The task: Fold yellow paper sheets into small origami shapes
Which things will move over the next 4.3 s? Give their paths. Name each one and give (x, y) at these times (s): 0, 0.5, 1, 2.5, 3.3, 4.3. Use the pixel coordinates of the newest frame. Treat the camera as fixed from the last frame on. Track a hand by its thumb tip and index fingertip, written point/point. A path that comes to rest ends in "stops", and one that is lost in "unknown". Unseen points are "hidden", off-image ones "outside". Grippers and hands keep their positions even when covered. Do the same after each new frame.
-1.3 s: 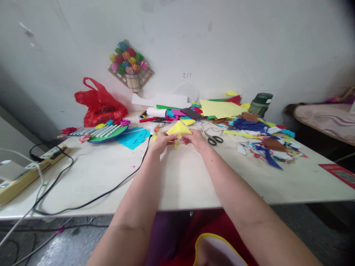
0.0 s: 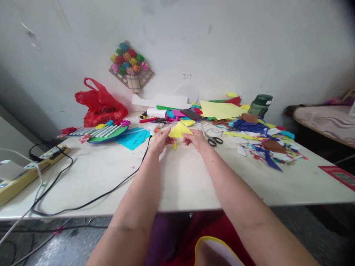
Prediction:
folded yellow paper sheet: (180, 131) (180, 133) (179, 136) (179, 139) (178, 137) (179, 135)
left hand: (171, 128)/(174, 135) (176, 133)/(177, 134) (180, 138)/(175, 138) (178, 140)/(174, 136) (168, 125)/(174, 134) (178, 135)/(180, 137)

